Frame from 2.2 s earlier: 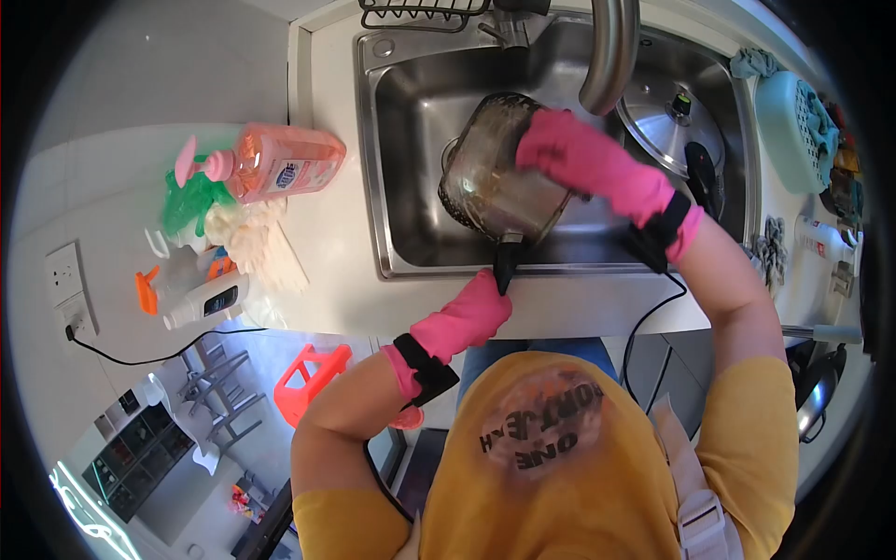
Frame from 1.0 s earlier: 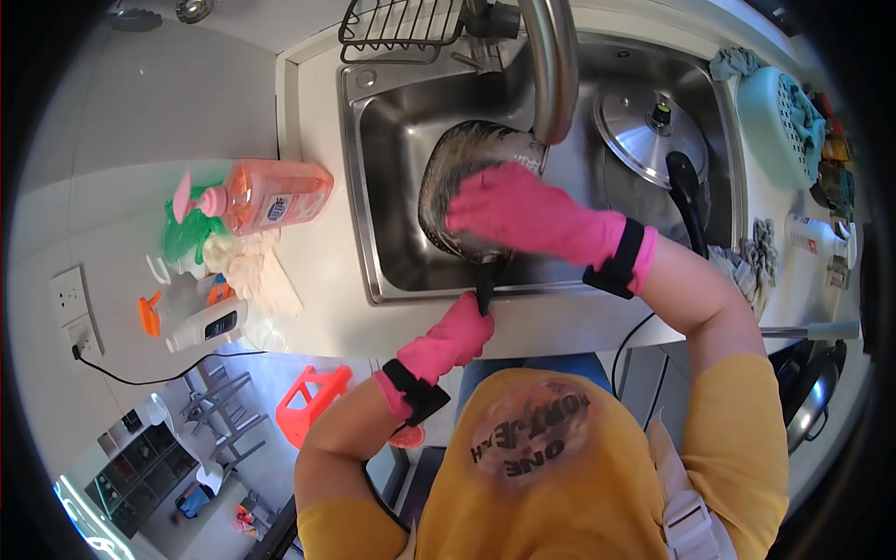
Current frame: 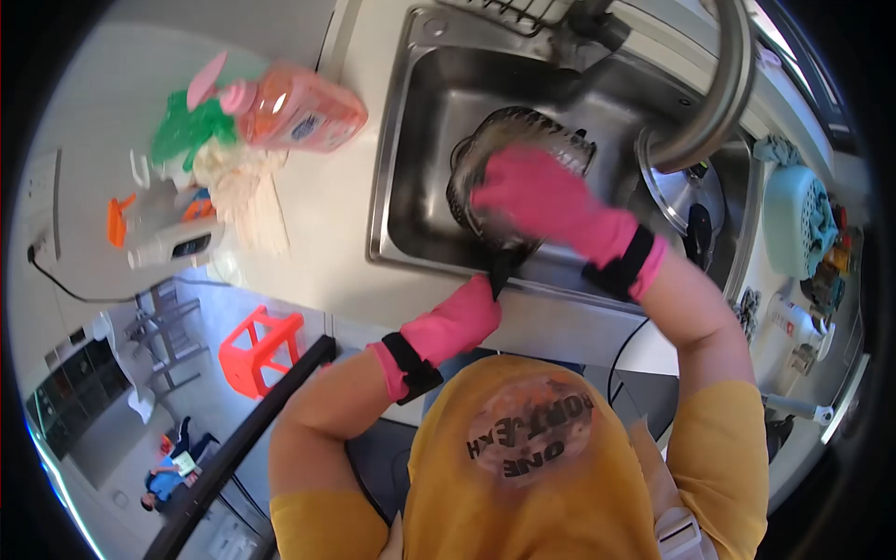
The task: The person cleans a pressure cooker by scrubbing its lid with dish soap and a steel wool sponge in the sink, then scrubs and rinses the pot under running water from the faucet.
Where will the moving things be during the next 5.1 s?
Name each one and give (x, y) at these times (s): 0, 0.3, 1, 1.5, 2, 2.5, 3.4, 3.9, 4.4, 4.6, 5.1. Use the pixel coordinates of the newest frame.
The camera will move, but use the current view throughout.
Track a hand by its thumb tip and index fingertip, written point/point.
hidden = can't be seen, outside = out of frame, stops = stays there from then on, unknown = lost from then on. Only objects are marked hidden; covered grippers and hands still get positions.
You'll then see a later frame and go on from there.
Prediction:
steel pressure cooker pot: (521, 168) (514, 174) (517, 175) (503, 199) (512, 191) (515, 198) (512, 208) (516, 200) (533, 202) (524, 197) (519, 198)
steel wool sponge: (490, 189) (485, 199) (459, 212) (464, 143) (593, 199) (559, 182) (571, 130) (563, 167) (574, 157) (532, 185) (520, 126)
left hand: (497, 298)/(489, 296) (495, 301)/(489, 297) (525, 297)/(518, 290) (511, 302)/(508, 298) (419, 262)/(425, 230) (447, 248)/(438, 190) (453, 266)/(439, 206) (456, 260)/(443, 204) (459, 251)/(450, 201) (460, 243)/(450, 202) (463, 229)/(455, 201)
right hand: (499, 184)/(484, 182) (489, 216)/(484, 211) (473, 238)/(460, 236) (465, 154)/(468, 149) (590, 171)/(590, 147) (553, 205)/(552, 189) (569, 153)/(560, 143) (559, 189)/(554, 177) (567, 172)/(565, 164) (533, 223)/(519, 212) (518, 145)/(512, 137)

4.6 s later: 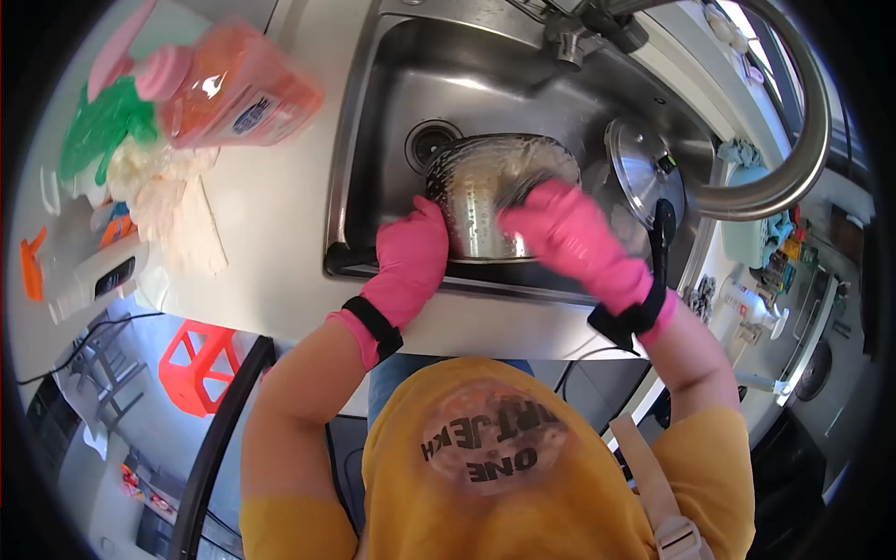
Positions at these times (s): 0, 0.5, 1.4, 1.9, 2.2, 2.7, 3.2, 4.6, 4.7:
steel pressure cooker pot: (497, 193) (499, 197) (492, 182) (509, 195) (500, 199) (486, 195) (529, 190) (508, 184) (508, 178)
steel wool sponge: (526, 189) (515, 120) (468, 205) (586, 228) (587, 218) (588, 198) (621, 214) (562, 154) (532, 192)
left hand: (425, 245)/(413, 199) (430, 230)/(420, 197) (436, 225)/(422, 194) (430, 254)/(412, 201) (427, 261)/(411, 200) (427, 250)/(414, 213) (486, 191)/(453, 170) (477, 265)/(466, 272) (471, 264)/(462, 270)
right hand: (525, 231)/(511, 218) (510, 141)/(502, 132) (476, 226)/(473, 219) (576, 170)/(572, 161) (573, 155)/(571, 133) (589, 155)/(583, 142) (636, 179)/(627, 169) (567, 172)/(561, 165) (515, 219)/(511, 211)

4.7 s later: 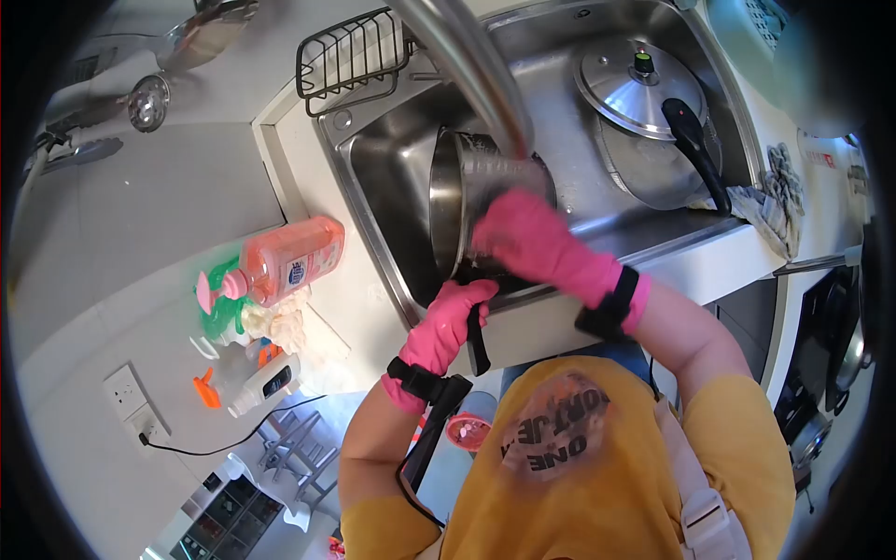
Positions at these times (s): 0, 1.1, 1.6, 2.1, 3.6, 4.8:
steel pressure cooker pot: (486, 200) (450, 200) (449, 197) (452, 206) (502, 233) (462, 224)
steel wool sponge: (490, 207) hidden (467, 200) hidden (545, 209) hidden
left hand: (492, 283)/(492, 290) (473, 276)/(473, 277) (472, 277)/(475, 281) (475, 281)/(475, 286) (490, 273)/(478, 303) (496, 272)/(487, 287)
right hand: (486, 237)/(484, 231) (458, 154)/(450, 146) (464, 215)/(466, 212) (426, 172)/(426, 163) (526, 177)/(513, 164) (517, 204)/(500, 181)

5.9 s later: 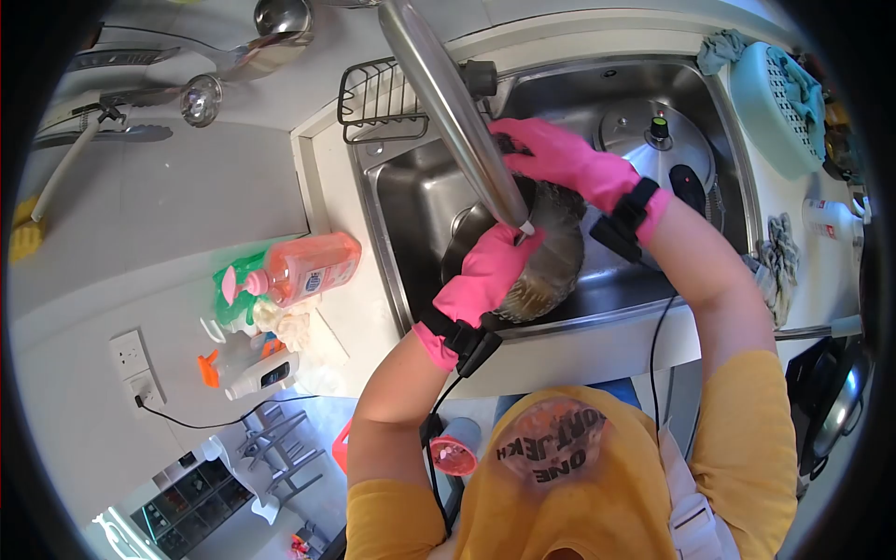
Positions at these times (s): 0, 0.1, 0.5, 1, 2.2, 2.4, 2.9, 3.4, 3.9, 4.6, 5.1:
steel pressure cooker pot: (525, 252) (530, 249) (521, 248) (489, 241) (530, 250) (530, 245) (515, 242) (504, 242) (495, 257) (511, 253) (519, 239)
steel wool sponge: (507, 144) (553, 161) (566, 241) (526, 253) (554, 253) (559, 254) (555, 230) (532, 245) (510, 260) (574, 242) (590, 192)
left hand: (538, 234)/(533, 234) (542, 242)/(536, 244) (560, 251)/(567, 233) (491, 327)/(452, 289) (547, 219)/(548, 220) (544, 226)/(534, 205) (516, 250)/(516, 231) (510, 289)/(505, 256) (502, 305)/(509, 282) (491, 294)/(501, 264) (506, 281)/(510, 260)
right hand: (511, 158)/(496, 132) (536, 168)/(527, 140) (561, 243)/(570, 211) (519, 200)/(524, 176) (577, 228)/(571, 199) (572, 202)/(563, 174) (559, 200)/(555, 177) (532, 242)/(513, 228) (514, 260)/(496, 246) (577, 216)/(552, 200) (595, 163)/(574, 136)

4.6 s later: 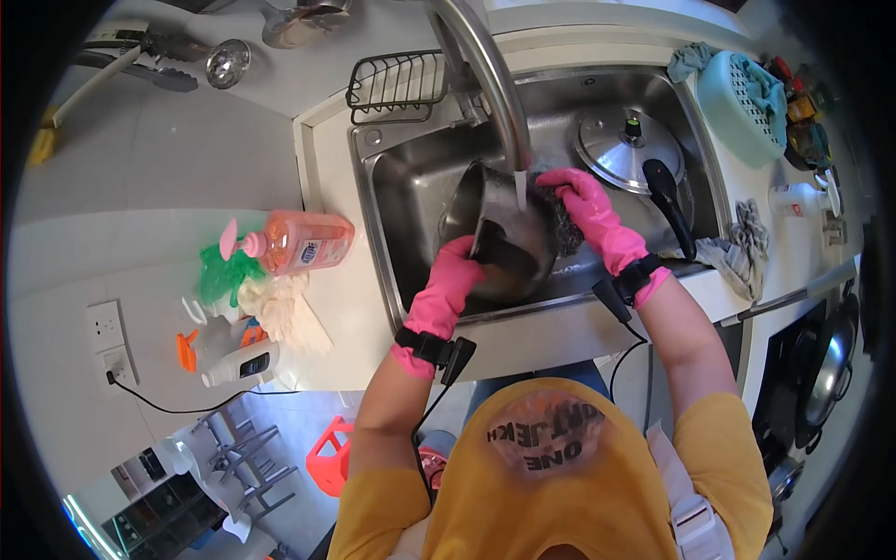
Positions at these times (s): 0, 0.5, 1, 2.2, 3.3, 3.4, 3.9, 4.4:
steel pressure cooker pot: (501, 231) (511, 213) (491, 234) (508, 227) (486, 225) (488, 227) (493, 215) (507, 223)
steel wool sponge: (560, 217) (576, 163) (563, 261) (591, 225) (484, 157) (479, 151) (621, 204) (556, 203)
metal faucet lever: (470, 106) (470, 106) hidden hidden (457, 104) (452, 102) (467, 108) (467, 108)
left hand: (483, 270)/(492, 242) (499, 253)/(502, 233) (495, 297)/(491, 284) (494, 260)/(510, 249) (498, 292)/(440, 268) (503, 291)/(430, 267) (506, 300)/(478, 282) (517, 291)/(508, 304)
right hand: (562, 194)/(540, 180) (580, 138)/(562, 116) (565, 227)/(562, 214) (590, 201)/(581, 182) (473, 139)/(433, 124) (470, 136)/(438, 116) (620, 178)/(615, 159) (552, 201)/(553, 178)

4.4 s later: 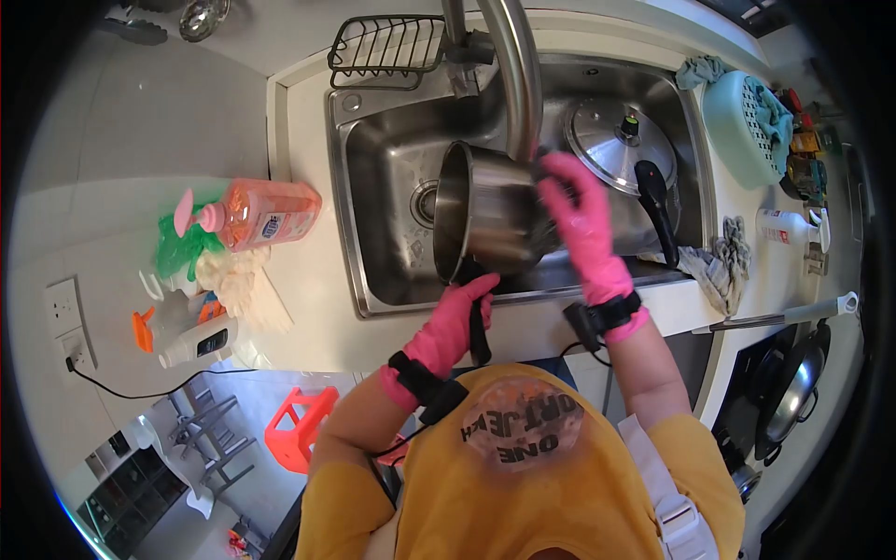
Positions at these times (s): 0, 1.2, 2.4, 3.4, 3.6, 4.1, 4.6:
steel pressure cooker pot: (490, 210) (442, 207) (464, 206) (512, 191) (527, 187) (515, 201) (481, 202)
steel wool sponge: (547, 196) (460, 224) (519, 204) (523, 141) (540, 141) (512, 193) (490, 209)
metal faucet lever: (463, 81) (463, 81) (463, 81) (478, 88) (482, 90) (472, 87) (462, 85)
left hand: (494, 283)/(483, 296) (474, 291)/(467, 288) (479, 281)/(461, 290) (507, 269)/(488, 278) (519, 247)/(504, 257) (518, 274)/(505, 278) (497, 265)/(486, 269)
right hand: (544, 193)/(548, 169) (459, 228)/(463, 224) (505, 161)/(503, 155) (476, 102)/(453, 88) (492, 101)/(473, 83) (517, 232)/(496, 224) (503, 232)/(483, 228)

